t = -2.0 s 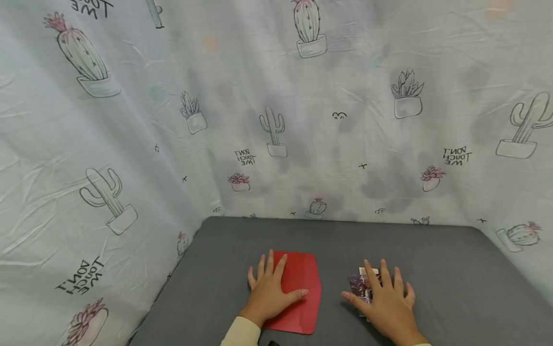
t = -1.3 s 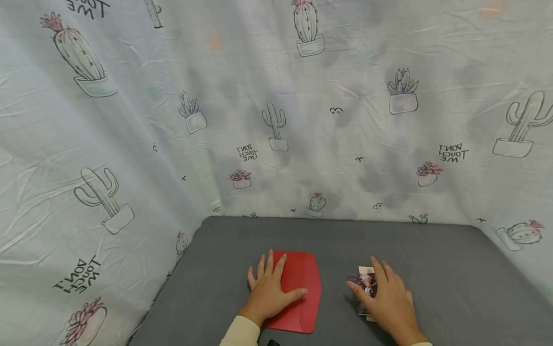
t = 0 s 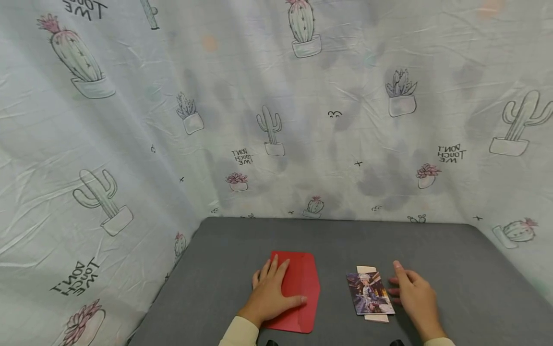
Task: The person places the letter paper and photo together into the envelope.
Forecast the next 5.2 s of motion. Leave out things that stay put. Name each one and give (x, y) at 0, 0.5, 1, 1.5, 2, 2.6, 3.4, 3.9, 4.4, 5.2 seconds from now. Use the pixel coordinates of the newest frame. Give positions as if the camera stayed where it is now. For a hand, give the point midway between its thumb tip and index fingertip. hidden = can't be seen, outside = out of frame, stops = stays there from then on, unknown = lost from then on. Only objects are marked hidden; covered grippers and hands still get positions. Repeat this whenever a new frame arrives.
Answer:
illustrated photo card: (370, 293) (370, 293) (368, 293) (370, 288) (369, 286) (369, 291) (365, 283) (362, 283) (359, 284) (356, 284)
right hand: (395, 269) (388, 273) (380, 280) (379, 280) (379, 279) (376, 282) (377, 280) (375, 280) (372, 281) (367, 283)

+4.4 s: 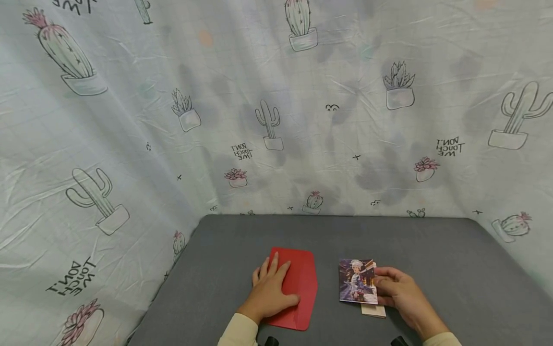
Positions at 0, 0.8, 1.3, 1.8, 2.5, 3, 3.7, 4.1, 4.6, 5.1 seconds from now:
illustrated photo card: (358, 282) (354, 282) (352, 283) (351, 284) (348, 286) (347, 286) (345, 287) (343, 288) (340, 289) (339, 291)
right hand: (371, 278) (366, 280) (364, 281) (364, 282) (360, 283) (358, 284) (356, 285) (355, 286) (351, 288) (350, 288)

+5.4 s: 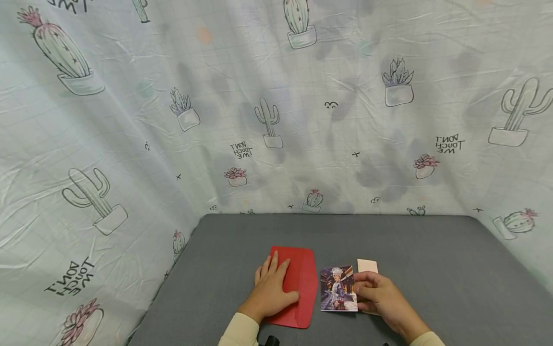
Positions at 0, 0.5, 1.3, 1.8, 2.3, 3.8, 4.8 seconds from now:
illustrated photo card: (338, 289) (337, 290) (337, 289) (336, 289) (335, 289) (325, 292) (322, 294)
right hand: (350, 286) (348, 287) (348, 285) (348, 286) (346, 286) (338, 291) (336, 292)

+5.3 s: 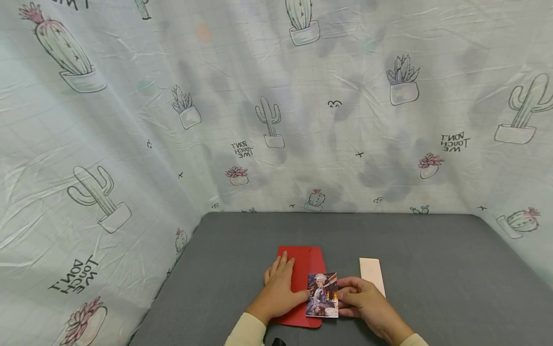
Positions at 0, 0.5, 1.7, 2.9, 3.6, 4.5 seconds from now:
illustrated photo card: (321, 295) (317, 296) (315, 297) (313, 295) (312, 292) (310, 280)
right hand: (334, 293) (331, 294) (328, 295) (324, 291) (319, 292) (314, 289)

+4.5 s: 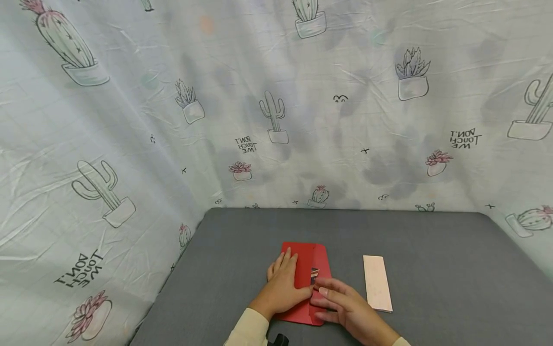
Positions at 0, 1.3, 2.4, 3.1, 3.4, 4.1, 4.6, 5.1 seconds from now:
illustrated photo card: (314, 277) (310, 299) hidden hidden hidden hidden hidden hidden
right hand: (317, 286) (316, 284) (320, 280) (320, 281) (322, 283) (335, 276) (358, 265) (372, 261)

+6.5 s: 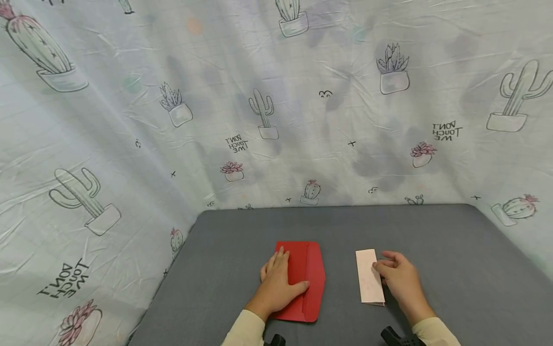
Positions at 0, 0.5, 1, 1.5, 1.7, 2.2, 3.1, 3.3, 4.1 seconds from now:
folded pale pink letter paper: (370, 277) (367, 275) (365, 272) (359, 271) (359, 270) (357, 272) (350, 266) (350, 266) (344, 269)
right hand: (377, 259) (372, 265) (370, 262) (369, 261) (368, 263) (366, 263) (360, 262) (361, 262) (354, 267)

